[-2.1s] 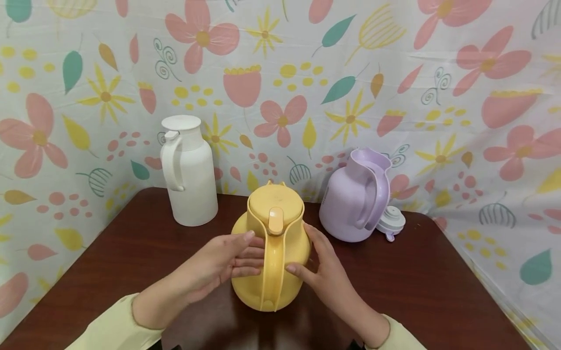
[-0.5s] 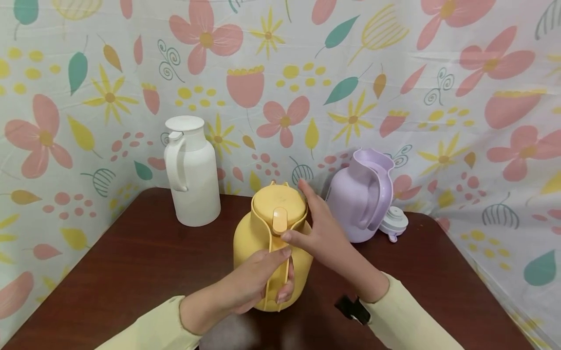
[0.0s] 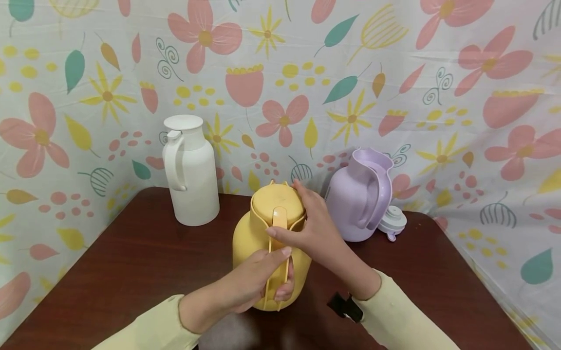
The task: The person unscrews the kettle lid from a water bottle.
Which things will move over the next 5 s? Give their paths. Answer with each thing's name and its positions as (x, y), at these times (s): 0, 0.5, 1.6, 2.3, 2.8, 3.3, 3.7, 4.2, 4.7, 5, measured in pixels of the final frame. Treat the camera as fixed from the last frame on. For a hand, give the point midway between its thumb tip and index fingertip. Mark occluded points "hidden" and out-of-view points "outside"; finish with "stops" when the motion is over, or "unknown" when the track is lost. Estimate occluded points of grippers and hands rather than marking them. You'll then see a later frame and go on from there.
right hand: (291, 203) (289, 205) (301, 198) (293, 199) (291, 200) (290, 201) (290, 200) (315, 185) (301, 205) (299, 203)

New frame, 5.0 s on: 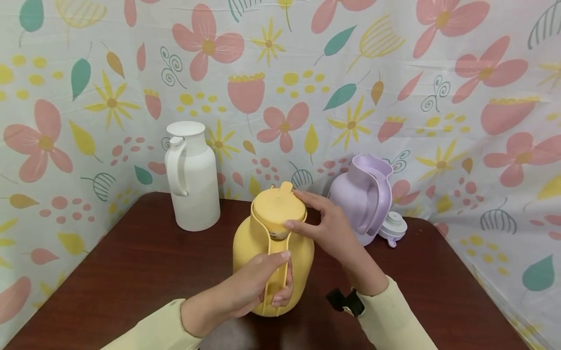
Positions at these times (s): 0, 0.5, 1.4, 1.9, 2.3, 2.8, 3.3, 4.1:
right hand: (300, 207) (298, 203) (302, 188) (292, 205) (290, 204) (291, 205) (292, 199) (297, 203)

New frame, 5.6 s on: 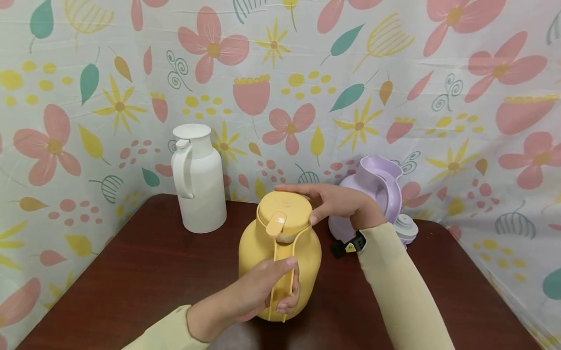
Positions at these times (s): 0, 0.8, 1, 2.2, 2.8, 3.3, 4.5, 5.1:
right hand: (299, 204) (302, 203) (300, 205) (299, 201) (311, 187) (308, 206) (303, 204) (303, 195)

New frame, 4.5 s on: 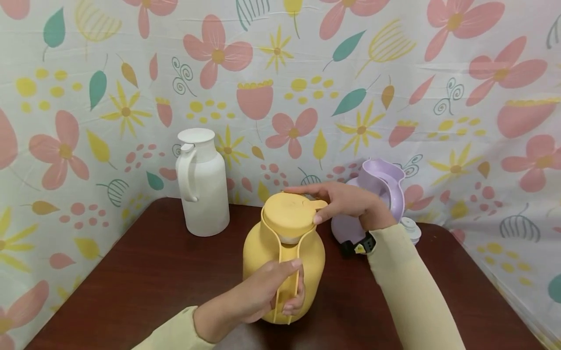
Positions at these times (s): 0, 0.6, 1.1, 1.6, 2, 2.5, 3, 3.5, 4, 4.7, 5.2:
right hand: (306, 207) (306, 198) (327, 209) (311, 212) (306, 210) (302, 209) (303, 208) (302, 205) (313, 202) (303, 207) (305, 204)

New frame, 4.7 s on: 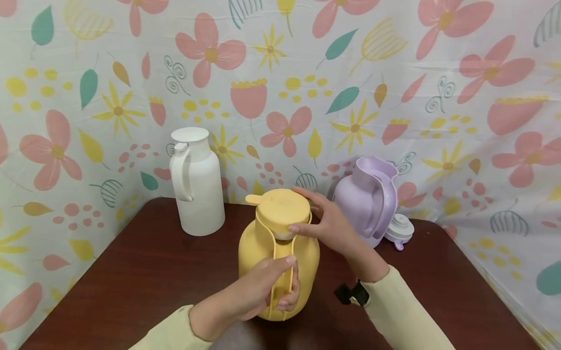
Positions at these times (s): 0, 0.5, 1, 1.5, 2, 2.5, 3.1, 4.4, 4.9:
yellow lid with white stopper: (283, 210) (284, 210) (284, 210) (284, 209) (285, 210) (284, 210) (285, 207) (302, 186) (336, 191)
right hand: (298, 205) (299, 202) (298, 202) (301, 205) (301, 206) (299, 204) (300, 201) (318, 173) (354, 180)

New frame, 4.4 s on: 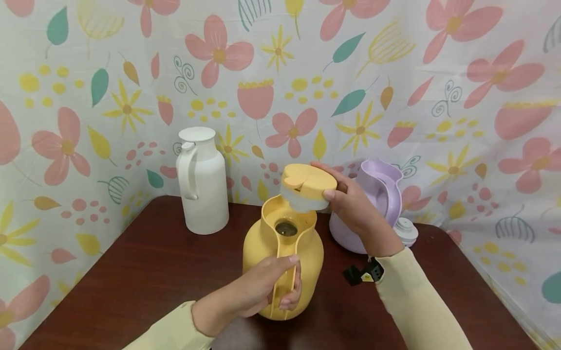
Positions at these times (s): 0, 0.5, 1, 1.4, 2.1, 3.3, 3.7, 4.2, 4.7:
yellow lid with white stopper: (308, 187) (341, 193) (361, 220) (368, 242) (369, 274) (357, 293) stops
right hand: (323, 174) (359, 182) (381, 210) (387, 230) (380, 258) (355, 285) (353, 290) (365, 293) (363, 293)

